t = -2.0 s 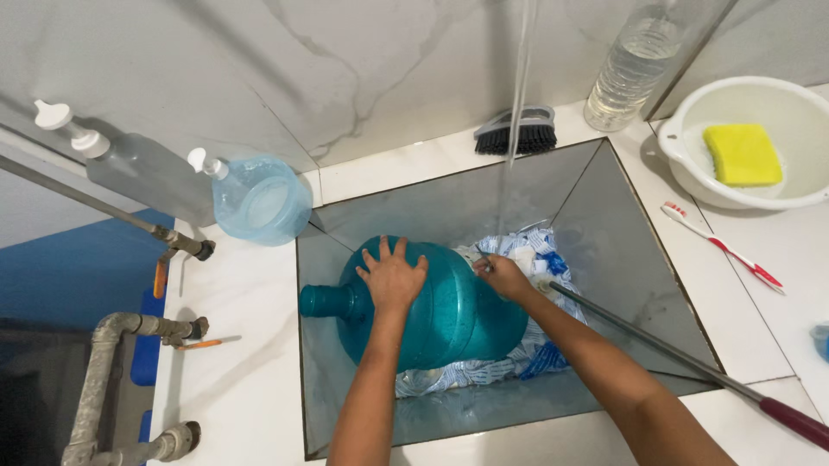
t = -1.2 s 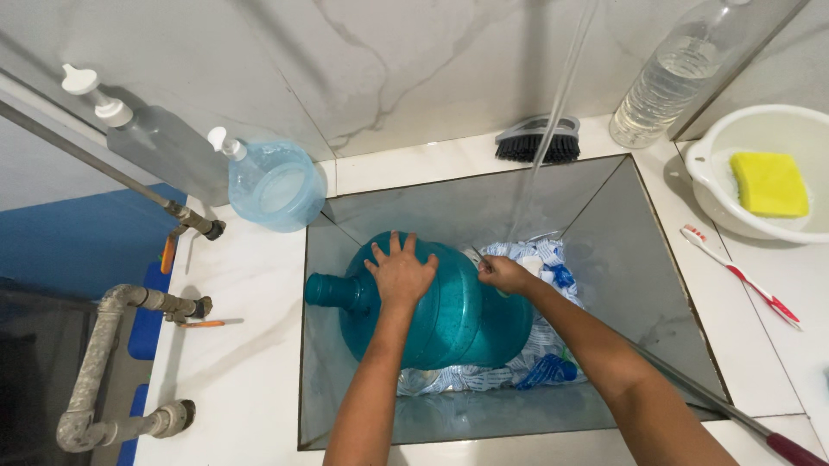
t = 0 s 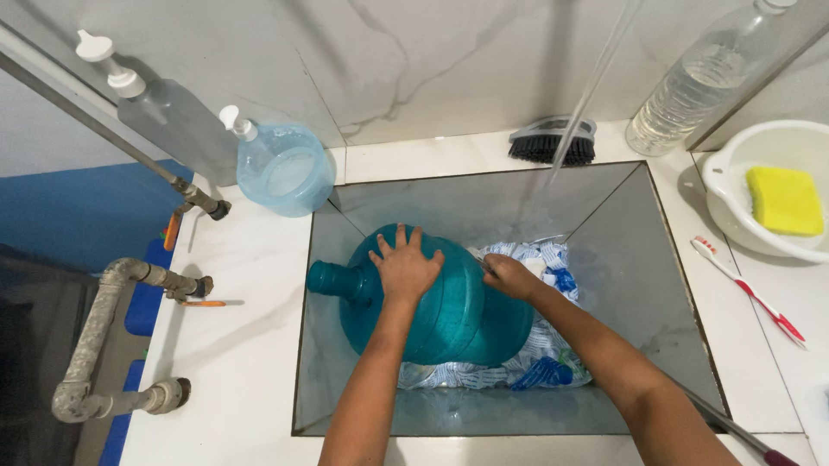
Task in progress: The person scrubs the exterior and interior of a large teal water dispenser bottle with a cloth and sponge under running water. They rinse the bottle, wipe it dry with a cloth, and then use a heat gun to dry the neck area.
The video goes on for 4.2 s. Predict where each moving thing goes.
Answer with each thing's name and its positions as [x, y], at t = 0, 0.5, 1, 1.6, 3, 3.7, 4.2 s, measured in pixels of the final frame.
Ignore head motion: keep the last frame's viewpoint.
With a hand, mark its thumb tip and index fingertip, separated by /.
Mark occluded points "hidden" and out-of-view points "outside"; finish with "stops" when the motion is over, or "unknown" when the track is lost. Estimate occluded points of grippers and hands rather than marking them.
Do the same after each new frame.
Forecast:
large teal water dispenser bottle: [431, 300] [432, 301] [429, 302] [455, 283] [473, 283] [459, 284] [485, 279]
scissors with mint green handles: [486, 267] [501, 274] [480, 265] [511, 277] [674, 194] [660, 207] [660, 207]
left hand: [437, 255]/[415, 229] [435, 248]/[410, 226] [348, 260]/[325, 255] [384, 215]/[369, 209] [397, 211]/[387, 209] [409, 206]/[397, 205] [407, 216]/[398, 214]
right hand: [486, 277]/[491, 272] [486, 270]/[484, 270] [488, 271]/[488, 268] [503, 255]/[503, 255] [648, 180]/[655, 164] [503, 248]/[496, 251] [529, 229]/[525, 231]

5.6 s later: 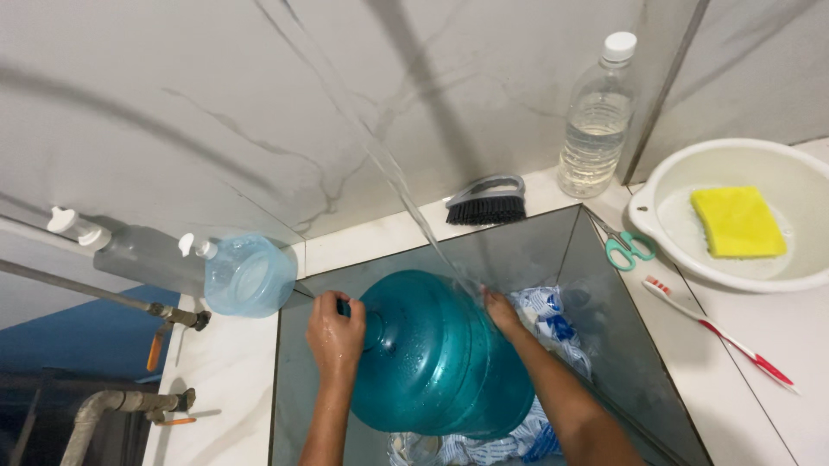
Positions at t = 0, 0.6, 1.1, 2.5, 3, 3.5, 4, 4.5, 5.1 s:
large teal water dispenser bottle: [438, 356] [428, 358] [422, 365] [427, 360] [428, 364] [428, 378] [422, 370] [421, 346] [430, 351]
white label-like sheet: hidden [484, 311] [482, 307] [469, 301] [481, 304] [473, 303] [474, 306] [488, 299] [485, 300]
left hand: [352, 298]/[345, 299] [337, 319]/[330, 319] [334, 325]/[329, 328] [333, 318]/[330, 319] [338, 334]/[335, 332] [353, 362]/[349, 359] [328, 352]/[304, 348] [342, 297]/[316, 305] [348, 313]/[317, 314]
right hand: [478, 281]/[479, 290] [477, 281]/[480, 287] [483, 286]/[488, 312] [474, 283]/[473, 293] [481, 291]/[482, 294] [480, 290]/[483, 294] [489, 285]/[490, 299] [495, 286]/[493, 303] [492, 278]/[497, 289]

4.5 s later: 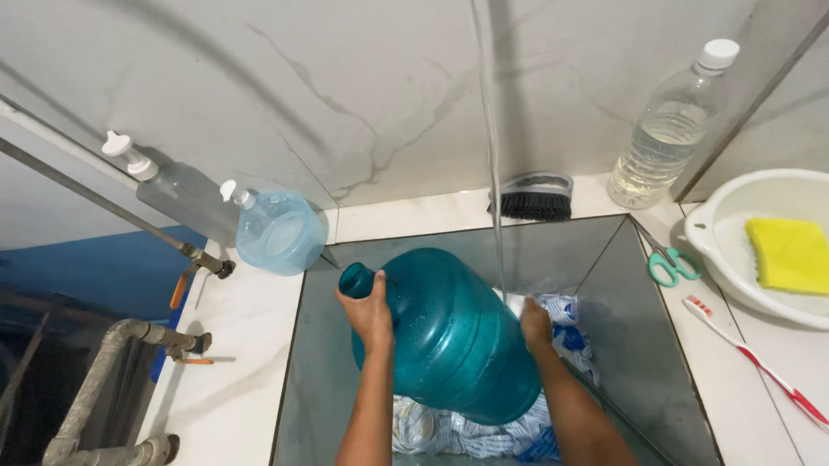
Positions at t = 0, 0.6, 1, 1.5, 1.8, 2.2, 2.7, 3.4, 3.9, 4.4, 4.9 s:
large teal water dispenser bottle: [444, 337] [453, 342] [455, 342] [461, 343] [446, 338] [452, 335] [453, 343] [448, 346] [451, 343] [452, 357] [445, 347]
white label-like sheet: [513, 303] [509, 303] [508, 298] [519, 307] [516, 317] [518, 306] [517, 304] [519, 315] [538, 369] [509, 315] [545, 375]
left hand: [380, 273]/[353, 277] [384, 289]/[353, 285] [379, 297]/[351, 289] [397, 285]/[369, 273] [381, 272]/[345, 282] [395, 269]/[366, 271] [400, 280]/[366, 278] [373, 309]/[345, 300] [387, 283]/[363, 281] [391, 310]/[364, 304] [369, 307]/[348, 295]
right hand: [523, 291]/[518, 308] [521, 283]/[523, 295] [512, 283]/[522, 297] [517, 289]/[521, 294] [530, 293]/[526, 319] [531, 280]/[533, 299] [530, 280]/[530, 292] [519, 281]/[529, 270] [510, 301]/[511, 309] [522, 295]/[522, 301] [503, 299]/[504, 305]

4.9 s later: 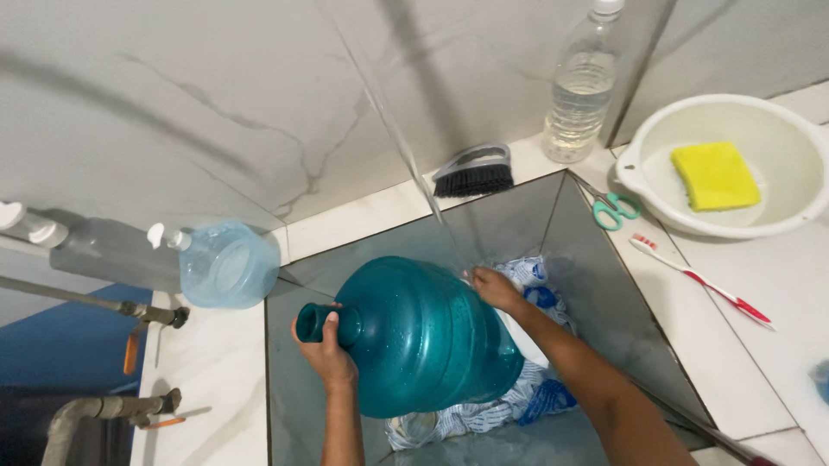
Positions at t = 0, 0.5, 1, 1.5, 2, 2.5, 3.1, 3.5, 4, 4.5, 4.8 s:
large teal water dispenser bottle: [421, 337] [427, 328] [418, 331] [412, 354] [455, 344] [454, 344] [461, 350] [468, 356] [481, 371] stops
white label-like sheet: [523, 339] [526, 355] [517, 354] [488, 312] [513, 254] [485, 258] [486, 261] [483, 262] [486, 272] [484, 280] [483, 280]
left hand: [333, 317]/[309, 310] [340, 288]/[317, 284] [334, 291]/[318, 284] [288, 322]/[280, 329] [309, 341]/[322, 349] [403, 279]/[387, 267] [472, 272]/[473, 271] [469, 259]/[472, 270] [471, 281]/[473, 286] [479, 286]/[478, 290] [472, 283]/[470, 287]
right hand: [470, 276]/[473, 281] [480, 283]/[481, 287] [479, 281]/[484, 281] [492, 330]/[500, 322] [530, 282]/[533, 269] [501, 268]/[503, 269] [489, 255]/[504, 265] [487, 256]/[505, 267] [492, 285]/[507, 286] [497, 279]/[500, 279] [488, 281]/[498, 279]

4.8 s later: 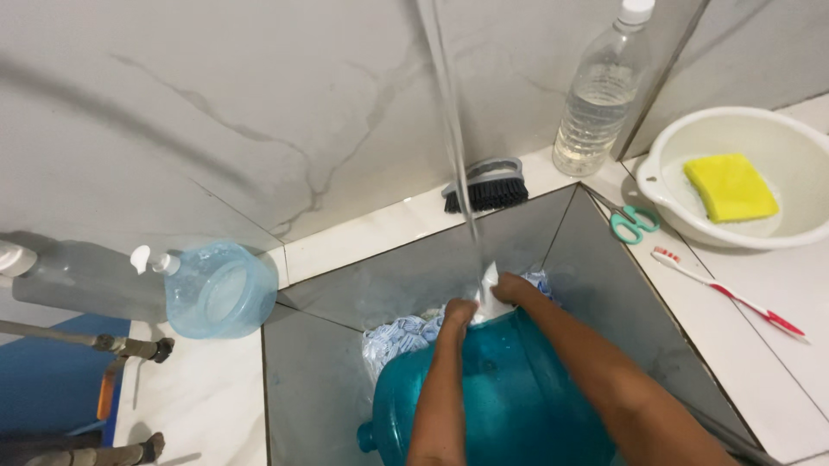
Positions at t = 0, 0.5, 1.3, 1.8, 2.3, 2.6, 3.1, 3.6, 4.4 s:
large teal water dispenser bottle: [490, 395] [493, 386] [489, 382] [486, 365] [469, 350] [473, 363] [474, 368] [468, 374] [480, 380]
white label-like sheet: [488, 296] [477, 288] [464, 279] [470, 283] [449, 262] [450, 268] [446, 271] [417, 287] [470, 274]
left hand: [478, 299]/[476, 304] [463, 280]/[466, 292] [466, 286]/[463, 293] [460, 270]/[455, 277] [448, 276]/[447, 285] [444, 275]/[448, 287] [433, 284]/[440, 289] [412, 299]/[423, 307] [475, 319]/[462, 308]
right hand: [494, 297]/[503, 294] [479, 297]/[484, 293] [476, 280]/[484, 275] [469, 267]/[476, 267] [464, 274]/[484, 278] [459, 275]/[479, 277] [467, 289]/[480, 289] [442, 286]/[453, 285] [464, 309]/[472, 306]

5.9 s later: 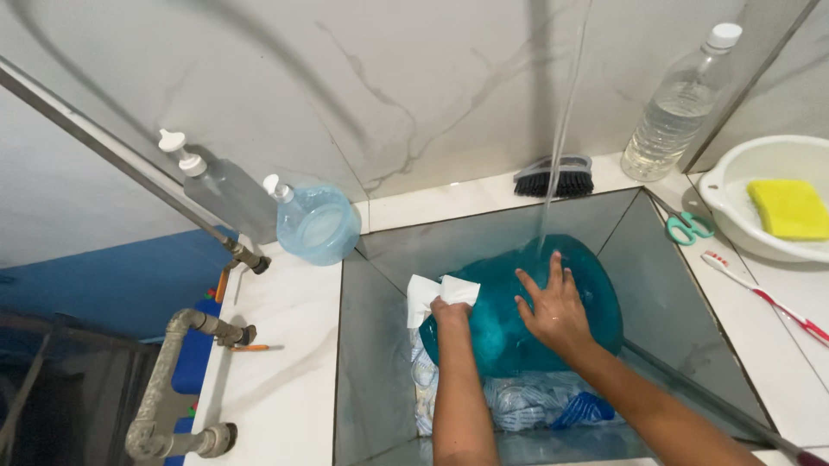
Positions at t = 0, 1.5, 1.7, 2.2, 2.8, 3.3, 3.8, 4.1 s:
large teal water dispenser bottle: [521, 311] [506, 309] [521, 287] [533, 309] [534, 318] [556, 329] [552, 324] [544, 321]
white label-like sheet: [438, 295] [423, 408] stops
orange valve lever: [254, 347] [254, 347] [254, 347] [254, 347] [254, 347] [254, 347] [250, 335] [248, 324]
left hand: [439, 287]/[446, 271] [436, 258]/[415, 248] [430, 243]/[407, 230] [460, 259]/[429, 242] [466, 272]/[441, 256] [270, 300]/[276, 309] [248, 317]/[260, 323] [256, 305]/[258, 309]
right hand: [519, 301]/[520, 270] [561, 264]/[578, 251] [588, 228]/[614, 204] [588, 256]/[615, 235] [596, 273]/[620, 256] [622, 299]/[634, 270] [595, 280]/[613, 251] [577, 274]/[596, 243]

